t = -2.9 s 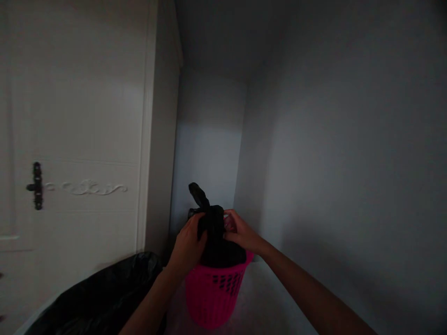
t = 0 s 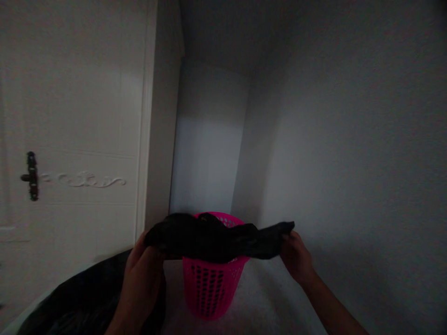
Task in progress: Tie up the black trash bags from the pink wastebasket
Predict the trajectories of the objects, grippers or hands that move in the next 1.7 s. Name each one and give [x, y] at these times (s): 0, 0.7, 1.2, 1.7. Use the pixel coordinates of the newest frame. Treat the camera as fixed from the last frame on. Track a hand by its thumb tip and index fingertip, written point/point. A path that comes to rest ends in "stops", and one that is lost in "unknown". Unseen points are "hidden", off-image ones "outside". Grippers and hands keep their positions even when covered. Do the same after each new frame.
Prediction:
black trash bag: [217, 239] [215, 252] [214, 254] [209, 248]
left hand: [163, 240]/[161, 238] [176, 259]/[181, 253] [173, 240]/[180, 235] [174, 243]/[178, 239]
right hand: [281, 232]/[271, 232] [257, 239]/[260, 221] [257, 235]/[254, 228] [256, 228]/[254, 226]

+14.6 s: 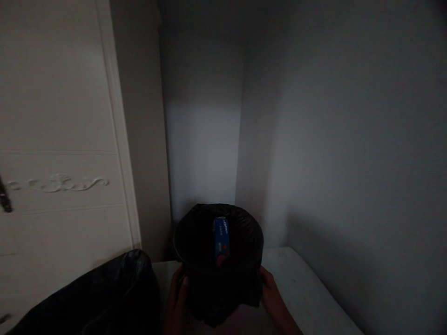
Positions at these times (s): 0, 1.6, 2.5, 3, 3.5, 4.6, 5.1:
black trash bag: [219, 263] [218, 263] [217, 262] [217, 266] [220, 255] [219, 246] [218, 243]
pink wastebasket: [220, 297] [220, 297] [227, 325] outside outside stops
right hand: [249, 274]/[245, 268] [248, 271]/[241, 263] [265, 275]/[255, 270] [263, 316]/[258, 282] unknown

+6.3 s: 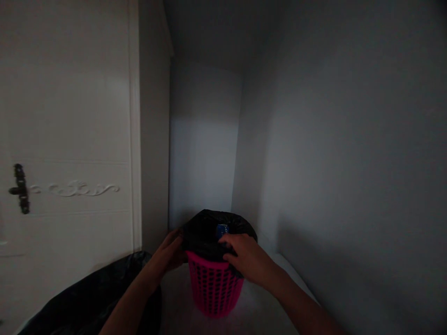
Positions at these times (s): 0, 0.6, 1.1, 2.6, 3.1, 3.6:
black trash bag: [217, 236] [218, 236] [218, 236] [220, 236] [217, 233] [222, 225]
left hand: [184, 233]/[184, 229] [185, 245]/[187, 241] [188, 226]/[188, 217] [217, 235]/[220, 224] [213, 267]/[222, 266] [206, 268]/[213, 266]
right hand: [226, 257]/[216, 244] [242, 254]/[242, 240] [245, 246]/[254, 221] [240, 223]/[237, 231] unknown

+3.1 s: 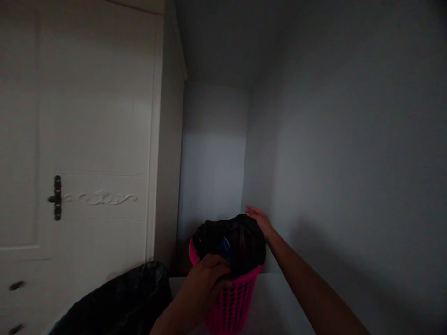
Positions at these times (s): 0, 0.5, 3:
black trash bag: [230, 244] [234, 236] [235, 247]
left hand: [227, 280]/[235, 278] [220, 280]/[226, 278] [227, 232]/[224, 225]

